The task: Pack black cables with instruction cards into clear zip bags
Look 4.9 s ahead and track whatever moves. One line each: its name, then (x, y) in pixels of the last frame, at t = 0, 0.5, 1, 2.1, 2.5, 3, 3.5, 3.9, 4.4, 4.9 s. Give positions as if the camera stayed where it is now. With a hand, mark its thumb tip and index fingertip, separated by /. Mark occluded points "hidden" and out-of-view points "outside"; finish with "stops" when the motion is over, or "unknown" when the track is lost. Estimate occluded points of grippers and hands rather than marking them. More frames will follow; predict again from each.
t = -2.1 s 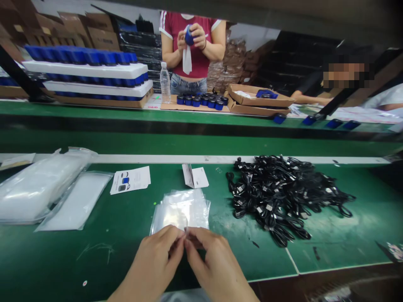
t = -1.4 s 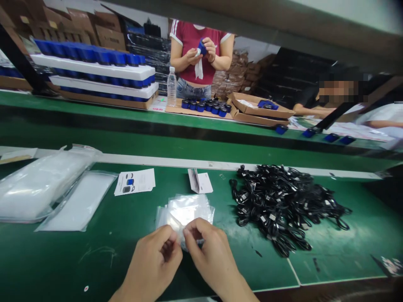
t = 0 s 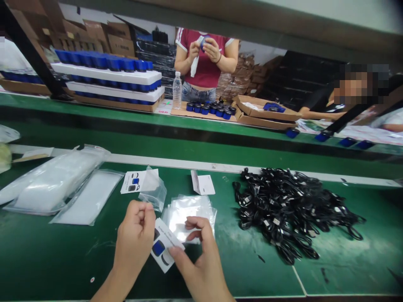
clear zip bag: (153, 191) (168, 195) (176, 214) (174, 220) (172, 215) (182, 219) (186, 227) (185, 225) (188, 231) (193, 238)
folded instruction card: (165, 245) (181, 235) (181, 219) (173, 218) (171, 213) (179, 217) (183, 226) (182, 224) (185, 229) (186, 239)
coiled black cable: hidden hidden hidden (216, 212) (197, 234) (195, 232) (188, 227) (185, 226) (190, 229) (190, 237)
left hand: (153, 205)/(151, 215) (163, 216)/(163, 223) (181, 238)/(184, 243) (186, 230)/(186, 240) (182, 229)/(183, 238) (187, 239)/(189, 243) (189, 247)/(194, 252) (188, 241)/(191, 246) (189, 240)/(192, 245) (190, 248)/(192, 243)
right hand: (173, 247)/(179, 230) (187, 240)/(180, 245) (193, 235)/(194, 243) (218, 215)/(217, 221) (204, 240)/(195, 242) (205, 250)/(194, 229) (202, 236)/(198, 238) (202, 235)/(196, 233) (204, 236)/(198, 237) (199, 237)/(195, 252)

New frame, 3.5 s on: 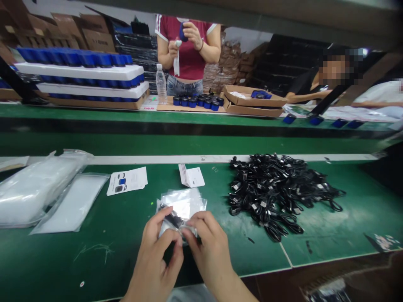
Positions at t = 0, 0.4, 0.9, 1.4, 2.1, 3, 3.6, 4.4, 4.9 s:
clear zip bag: (173, 221) (171, 219) (175, 224) (180, 231) (175, 240) (180, 239) (175, 246) (174, 255) hidden
folded instruction card: (169, 220) (168, 218) (172, 223) (173, 232) (174, 248) (182, 245) (175, 263) (174, 264) hidden
coiled black cable: (174, 221) (171, 220) (177, 222) (176, 230) (175, 243) (181, 238) (175, 253) (173, 256) hidden
left hand: (176, 240)/(181, 244) (175, 234)/(179, 238) (176, 232)/(180, 237) (178, 240)/(180, 235) (176, 227)/(177, 225) (176, 233)/(179, 227) (170, 232)/(175, 241) (170, 234)/(173, 243) unknown
right hand: (188, 227)/(184, 229) (188, 226)/(183, 225) (191, 227)/(185, 229) (186, 229)/(182, 243) (188, 227)/(184, 237) (192, 220)/(191, 229) (180, 234)/(170, 244) (177, 236)/(170, 241) (175, 231)/(168, 224)

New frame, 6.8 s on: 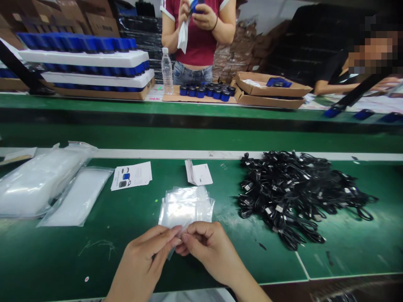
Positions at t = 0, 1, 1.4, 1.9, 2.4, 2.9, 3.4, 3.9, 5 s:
clear zip bag: (177, 241) (164, 227) (161, 221) (158, 223) (150, 213) (149, 210) (140, 200) (148, 211) (164, 220)
folded instruction card: hidden hidden hidden (193, 175) (195, 173) (201, 170) (151, 251) (169, 250) (163, 218)
left hand: (172, 239)/(186, 229) (179, 239)/(177, 254) (164, 240)/(162, 255) (153, 235)/(149, 252) (150, 225)/(147, 241) (147, 220)/(146, 234) (135, 212)/(136, 221) (142, 214)/(143, 222) (179, 232)/(179, 236)
right hand: (178, 235)/(176, 245) (186, 243)/(175, 243) (184, 226)/(182, 234) (186, 167)/(197, 159) (193, 166)/(195, 176) (205, 165)/(205, 176) (159, 243)/(159, 236) (171, 248)/(166, 252) (210, 207)/(209, 203)

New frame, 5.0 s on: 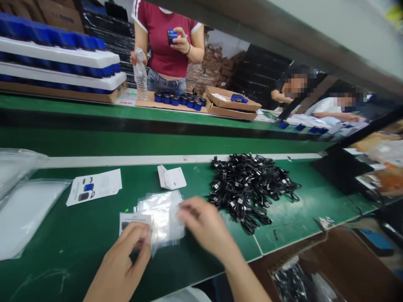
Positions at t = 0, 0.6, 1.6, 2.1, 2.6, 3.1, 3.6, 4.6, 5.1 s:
clear zip bag: (135, 228) (139, 224) (143, 224) (144, 223) (145, 226) (150, 247) (137, 246) (153, 249) (153, 254)
folded instruction card: (135, 226) (137, 223) (140, 220) (141, 219) (141, 224) (139, 245) (128, 245) (152, 259) (152, 263)
coiled black cable: hidden (222, 184) (168, 233) (154, 227) (152, 229) (139, 244) (130, 245) (153, 255) (152, 260)
left hand: (152, 237)/(152, 242) (153, 232)/(153, 243) (149, 239)/(152, 244) (147, 242)/(151, 246) (152, 248)/(157, 253) (143, 241)/(137, 219) (136, 228)/(125, 230) (140, 240)/(141, 251) (144, 241)/(144, 251)
right hand: (183, 207)/(181, 204) (218, 180)/(220, 184) (159, 234)/(162, 233) (166, 238)/(152, 232) (165, 232)/(166, 231) (155, 249)/(168, 249) (157, 242)/(161, 235) (171, 235)/(172, 245) (166, 235)/(166, 245)

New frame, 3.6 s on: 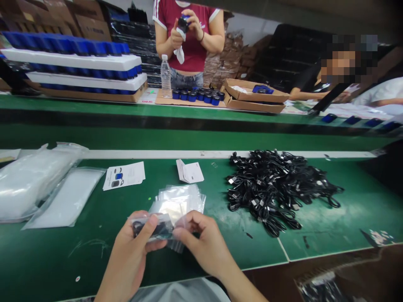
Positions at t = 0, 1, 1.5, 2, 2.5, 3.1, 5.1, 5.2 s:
clear zip bag: (161, 230) (175, 235) (175, 239) (174, 239) (172, 239) (173, 243) hidden hidden
folded instruction card: (153, 227) (174, 243) (173, 247) (172, 262) (171, 255) (173, 250) hidden hidden
coiled black cable: (154, 228) (175, 240) (174, 244) (173, 256) (172, 249) (173, 248) hidden hidden
stack of clear zip bags: (179, 205) (179, 205) (179, 205) (179, 205) (179, 205) (179, 205) (174, 218) (175, 219)
left hand: (159, 213)/(149, 214) (163, 225)/(164, 235) (166, 227)/(166, 235) (171, 230)/(176, 239) (166, 230)/(170, 237) (168, 235)/(169, 250) unknown
right hand: (178, 228)/(182, 223) (191, 225)/(192, 234) (186, 224)/(187, 233) (174, 230)/(172, 235) (178, 224)/(176, 235) (179, 235)/(179, 251) (174, 238)/(180, 213) (175, 237)/(180, 218)

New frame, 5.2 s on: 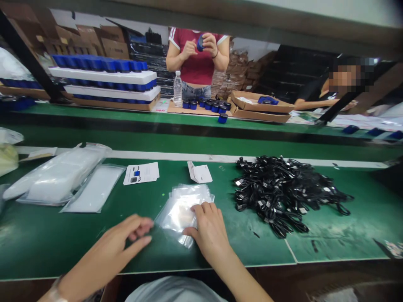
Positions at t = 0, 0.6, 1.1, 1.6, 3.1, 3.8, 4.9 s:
clear zip bag: (176, 216) (184, 201) (162, 191) (174, 211) (165, 208) (171, 207) (155, 178)
folded instruction card: hidden hidden hidden hidden hidden (196, 171) (170, 223)
stack of clear zip bags: (186, 213) (188, 205) (189, 199) stops
left hand: (152, 243)/(153, 231) (174, 193)/(175, 204) (160, 191)/(167, 194) (173, 214)/(176, 208) (176, 217)/(173, 228) (167, 213)/(161, 227) (152, 190)/(153, 199)
right hand: (186, 229)/(191, 212) (196, 208)/(201, 184) (192, 196)/(193, 185) (172, 204)/(176, 213) (193, 212)/(190, 219) (189, 164)/(199, 159) (164, 228)/(173, 210)

